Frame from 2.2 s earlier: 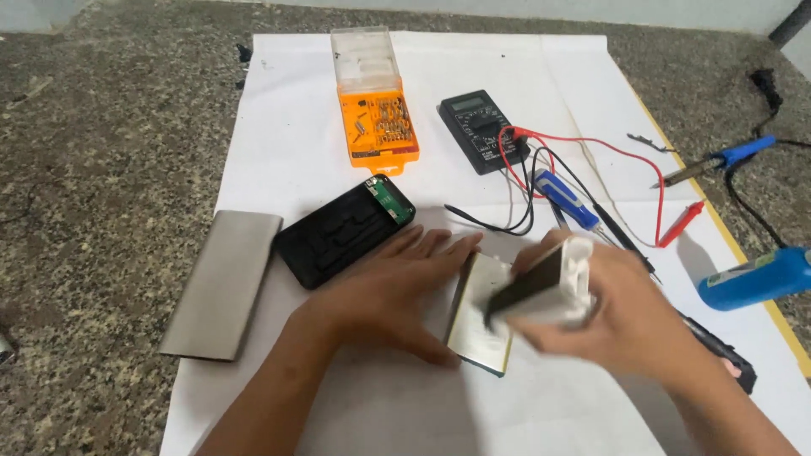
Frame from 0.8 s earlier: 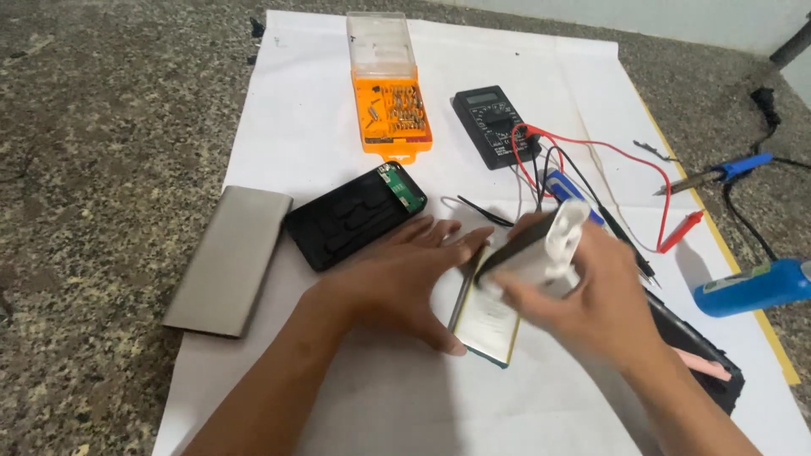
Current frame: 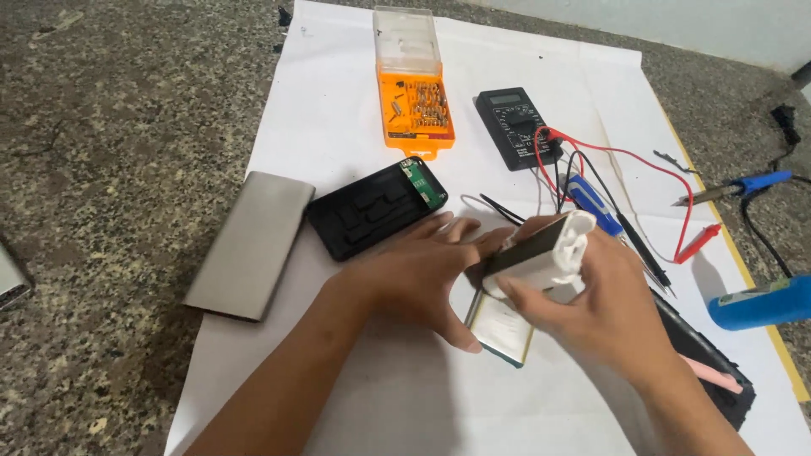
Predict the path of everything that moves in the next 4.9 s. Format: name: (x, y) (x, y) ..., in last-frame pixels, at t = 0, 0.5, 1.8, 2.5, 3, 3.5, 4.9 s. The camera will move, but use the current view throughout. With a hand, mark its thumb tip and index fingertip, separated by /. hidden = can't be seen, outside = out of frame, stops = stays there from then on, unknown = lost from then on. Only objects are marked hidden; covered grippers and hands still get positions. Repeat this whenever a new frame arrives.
white and black cleaning brush: (537, 257) (566, 242) (597, 240) (574, 240) (594, 243) (600, 247) (601, 246)
right hand: (502, 283)/(514, 247) (536, 268)/(550, 230) (567, 267)/(574, 234) (542, 273)/(550, 237) (572, 273)/(575, 239) (572, 278)/(581, 237) (567, 277)/(573, 241)

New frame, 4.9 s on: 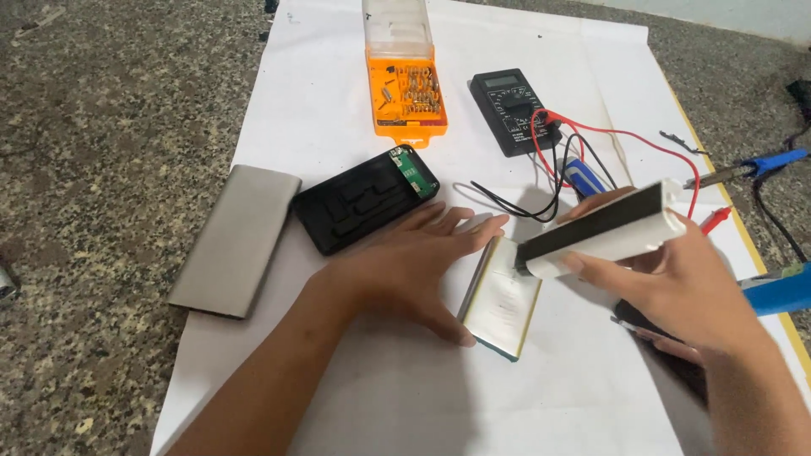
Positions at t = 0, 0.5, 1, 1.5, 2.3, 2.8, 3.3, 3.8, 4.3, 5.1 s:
white and black cleaning brush: (599, 232) (584, 230) (578, 227) (576, 230) (583, 282) (567, 219) (552, 233) (539, 258) (561, 249) (543, 284)
right hand: (564, 265)/(570, 227) (550, 263)/(559, 220) (543, 258)/(553, 217) (543, 261)/(546, 225) (547, 327)/(544, 287) (519, 242)/(542, 232) (503, 263)/(523, 220) (497, 302)/(510, 253) (517, 273)/(535, 232) (505, 333)/(514, 281)

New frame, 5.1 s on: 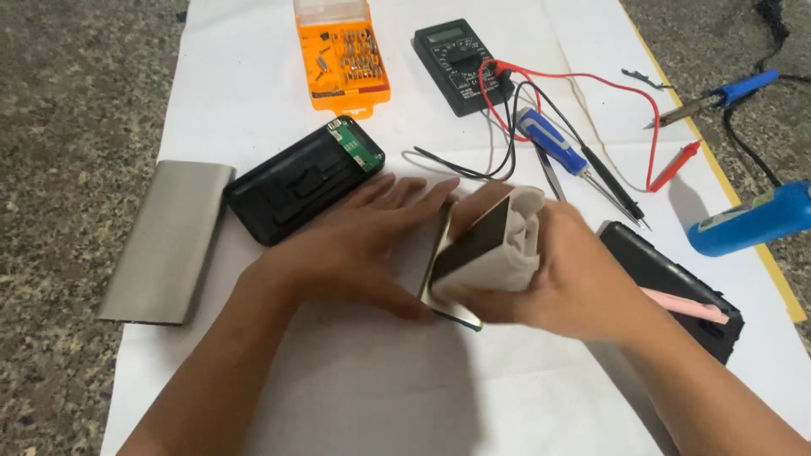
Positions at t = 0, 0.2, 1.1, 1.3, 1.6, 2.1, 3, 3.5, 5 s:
white and black cleaning brush: (489, 246) (510, 215) (520, 243) (511, 269) (509, 259) (537, 209) (532, 215) (526, 237) (539, 203)
right hand: (455, 302)/(459, 247) (472, 254)/(488, 196) (491, 300)/(482, 245) (480, 324)/(468, 266) (480, 319)/(469, 278) (498, 252)/(506, 214) (505, 265)/(504, 248) (504, 291)/(489, 244) (499, 243)/(506, 204)

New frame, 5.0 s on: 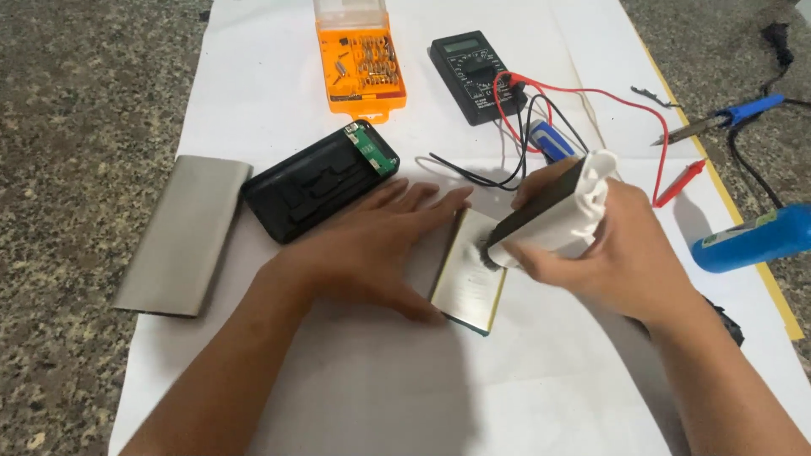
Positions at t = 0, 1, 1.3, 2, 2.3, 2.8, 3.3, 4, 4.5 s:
white and black cleaning brush: (553, 214) (554, 214) (557, 217) (539, 253) (538, 274) (558, 211) (531, 271) (532, 282) (559, 216)
right hand: (511, 251)/(519, 213) (509, 256)/(518, 213) (510, 257)/(524, 219) (505, 307)/(495, 260) (497, 328)/(488, 287) (512, 252)/(529, 207) (496, 327)/(492, 303) (497, 336)/(486, 295) (518, 260)/(528, 211)

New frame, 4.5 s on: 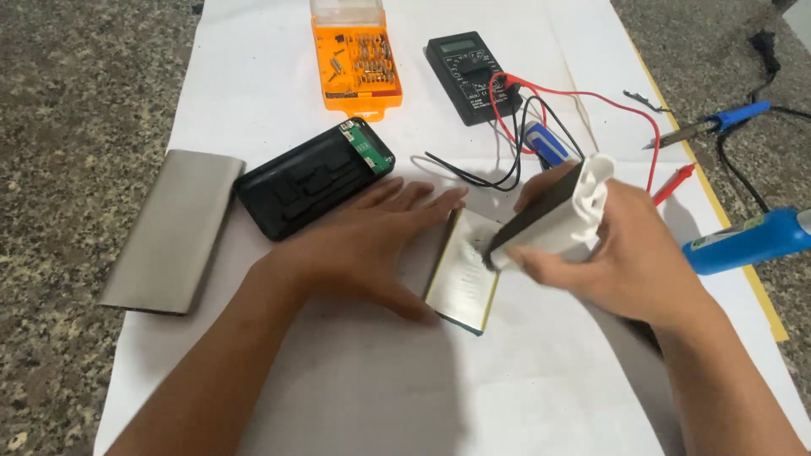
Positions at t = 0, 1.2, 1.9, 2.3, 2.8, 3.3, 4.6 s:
white and black cleaning brush: (553, 217) (513, 264) (526, 248) (543, 226) (540, 225) (556, 197) (526, 226)
right hand: (512, 260)/(522, 211) (472, 316)/(468, 269) (492, 301)/(494, 251) (517, 276)/(513, 224) (504, 276)/(507, 222) (518, 234)/(526, 200) (483, 263)/(497, 219)

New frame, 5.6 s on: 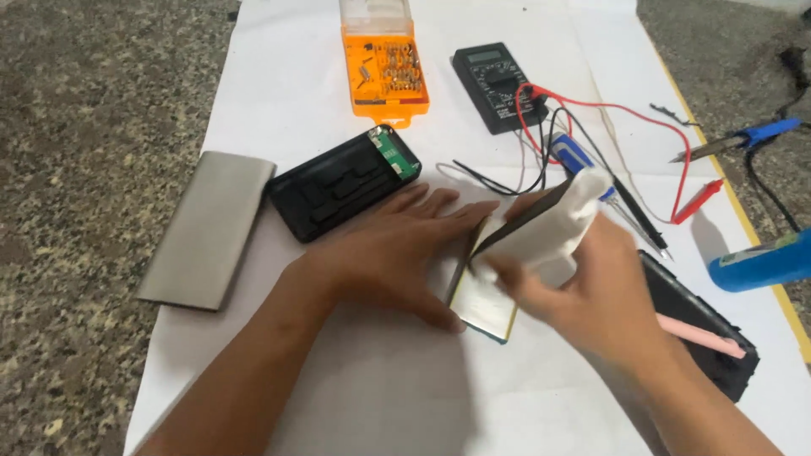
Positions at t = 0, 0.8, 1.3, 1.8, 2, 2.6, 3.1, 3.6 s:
white and black cleaning brush: (540, 227) (543, 219) (594, 192) (560, 204) (580, 202) (567, 180) (569, 217) (568, 198)
flat silver battery cell: (489, 281) (489, 281) (485, 281) (470, 257) (484, 250) (482, 246) stops
left hand: (456, 335)/(507, 205) (455, 337)/(496, 203) (445, 332)/(480, 202) (413, 265)/(441, 162) (417, 241)/(448, 173) (445, 279)/(454, 173) (440, 280)/(460, 173) (450, 242)/(459, 174)
right hand: (493, 268)/(508, 226) (492, 269)/(508, 230) (565, 249)/(552, 182) (543, 232)/(521, 208) (561, 236)/(553, 224) (550, 216)/(536, 163) (555, 242)/(538, 216) (551, 225)/(539, 198)

